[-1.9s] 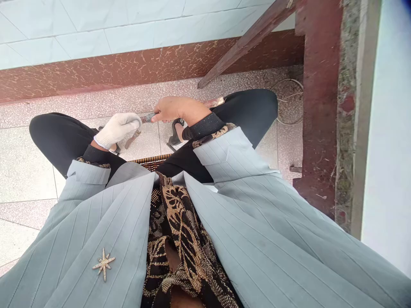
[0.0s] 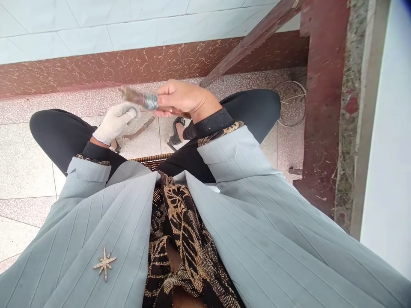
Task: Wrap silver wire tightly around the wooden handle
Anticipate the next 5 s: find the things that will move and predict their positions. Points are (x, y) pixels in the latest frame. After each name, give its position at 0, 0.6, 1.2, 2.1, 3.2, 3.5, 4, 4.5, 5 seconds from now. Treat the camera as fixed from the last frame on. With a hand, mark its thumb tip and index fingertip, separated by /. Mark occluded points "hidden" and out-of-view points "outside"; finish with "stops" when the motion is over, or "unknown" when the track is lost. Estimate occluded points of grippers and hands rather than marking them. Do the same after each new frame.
wooden handle wrapped with silver wire: (164, 104) (162, 115) (162, 125) (162, 127) (163, 94) (160, 126) (163, 109) (164, 90) (162, 96)
left hand: (135, 115)/(138, 119) (137, 117)/(139, 123) (134, 115)/(136, 120) (136, 113)/(136, 120) (140, 124)/(142, 128) (137, 119)/(138, 123) (135, 117)/(137, 121) (140, 121)/(140, 125) (134, 116)/(136, 123)
right hand: (141, 102)/(156, 113) (146, 117)/(159, 122) (152, 129)/(164, 127) (152, 133)/(164, 131) (149, 97)/(159, 105) (148, 132)/(159, 127) (153, 113)/(164, 115) (142, 89)/(153, 100) (144, 94)/(151, 105)

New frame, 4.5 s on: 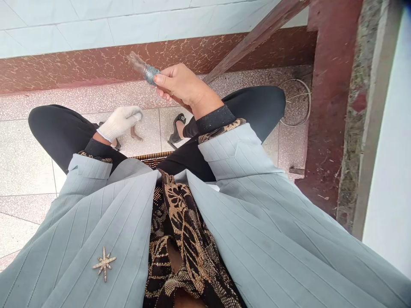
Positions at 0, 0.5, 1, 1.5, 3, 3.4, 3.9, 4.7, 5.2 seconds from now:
wooden handle wrapped with silver wire: (166, 86) (163, 93) (161, 120) (163, 110) (162, 106) (159, 111) (162, 119) (167, 115) (162, 94)
left hand: (140, 118)/(141, 122) (135, 113)/(136, 120) (130, 111)/(132, 117) (135, 117)/(137, 122) unknown
right hand: (143, 85)/(154, 97) (145, 91)/(152, 101) (147, 127)/(162, 125) (150, 116)/(161, 116) (150, 110)/(159, 112) (147, 119)/(156, 119) (156, 125)/(162, 125) (159, 122)/(166, 121) (149, 99)/(155, 104)

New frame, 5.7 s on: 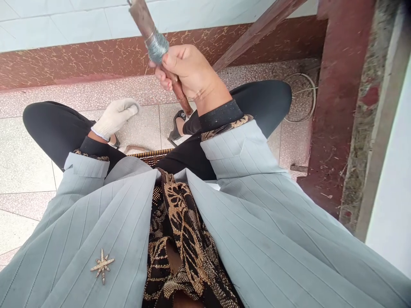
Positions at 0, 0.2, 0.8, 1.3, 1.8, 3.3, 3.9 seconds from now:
wooden handle wrapped with silver wire: (167, 67) (163, 87) (164, 74) (163, 118) (162, 93) (168, 75) (164, 92)
left hand: (136, 109)/(139, 116) (139, 116)/(141, 122) (136, 109)/(138, 115) (135, 112)/(137, 118) (139, 118)/(141, 123) (143, 120)/(143, 127) (137, 112)/(137, 118)
right hand: (150, 64)/(157, 77) (154, 89)/(160, 92) (149, 71)/(159, 81) (156, 125)/(163, 125) (150, 101)/(160, 101) (154, 73)/(163, 81) (148, 103)/(158, 105)

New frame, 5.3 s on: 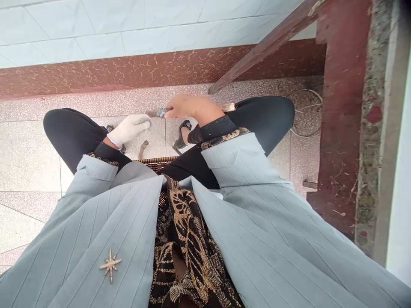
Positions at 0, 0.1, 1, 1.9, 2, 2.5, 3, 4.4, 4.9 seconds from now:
wooden handle wrapped with silver wire: (176, 112) (176, 123) (174, 116) (174, 122) (174, 123) (178, 89) (173, 117) (170, 95) (172, 94)
left hand: (148, 126)/(148, 130) (146, 123)/(146, 128) (148, 127)/(147, 132) (150, 126)/(148, 131) (148, 125)/(147, 129) (148, 122)/(147, 126) (146, 123)/(147, 127) (150, 124)/(148, 129) (146, 111)/(147, 116)
right hand: (166, 119)/(172, 121) (166, 128)/(173, 129) (164, 123)/(170, 124) unknown

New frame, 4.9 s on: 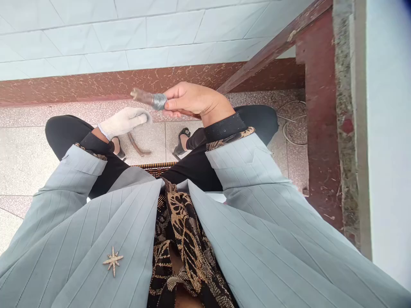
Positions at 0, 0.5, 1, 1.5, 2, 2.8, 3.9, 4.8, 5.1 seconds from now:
wooden handle wrapped with silver wire: (171, 105) (164, 94) (159, 88) (163, 109) (163, 69) (164, 74) (167, 80) (167, 94) (162, 115)
left hand: (147, 120)/(147, 124) (145, 113)/(136, 118) (144, 107)/(142, 115) (142, 121)/(136, 126) (143, 102)/(140, 109) (147, 108)/(144, 117) (149, 114)/(144, 120) (147, 117)/(141, 122) (147, 113)/(144, 119)
right hand: (156, 109)/(166, 114) (150, 106)/(161, 102) (147, 100)/(157, 101) (154, 119)/(162, 117) (144, 60)/(157, 78) (145, 66)/(156, 85) (149, 82)/(160, 88) (154, 100)/(163, 101) (157, 121)/(166, 119)

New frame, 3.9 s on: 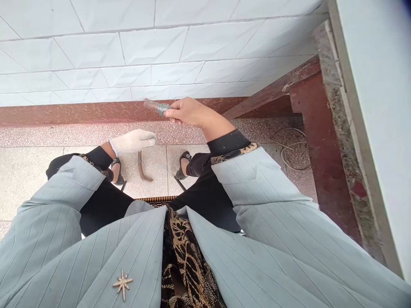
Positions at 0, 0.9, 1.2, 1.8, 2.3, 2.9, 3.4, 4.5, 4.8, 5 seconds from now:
wooden handle wrapped with silver wire: (173, 114) (173, 124) (168, 145) (175, 116) (176, 126) (171, 144) (174, 120) (171, 135) (168, 154) (168, 139)
left hand: (155, 143)/(150, 147) (154, 145)/(147, 149) (153, 143)/(150, 146) (155, 144)/(149, 149) (152, 134)/(149, 140) (150, 140)/(148, 145) (154, 150)/(151, 154) (154, 155)/(148, 160) (148, 153)/(145, 157) (149, 144)/(146, 149)
right hand: (157, 115)/(167, 120) (161, 129)/(169, 131) (162, 149)/(171, 149) (161, 119)/(170, 122) (157, 134)/(169, 135) (165, 149)/(176, 148) (160, 121)/(170, 126) (159, 139)/(167, 141) (160, 161)/(169, 160) (152, 143)/(166, 147)

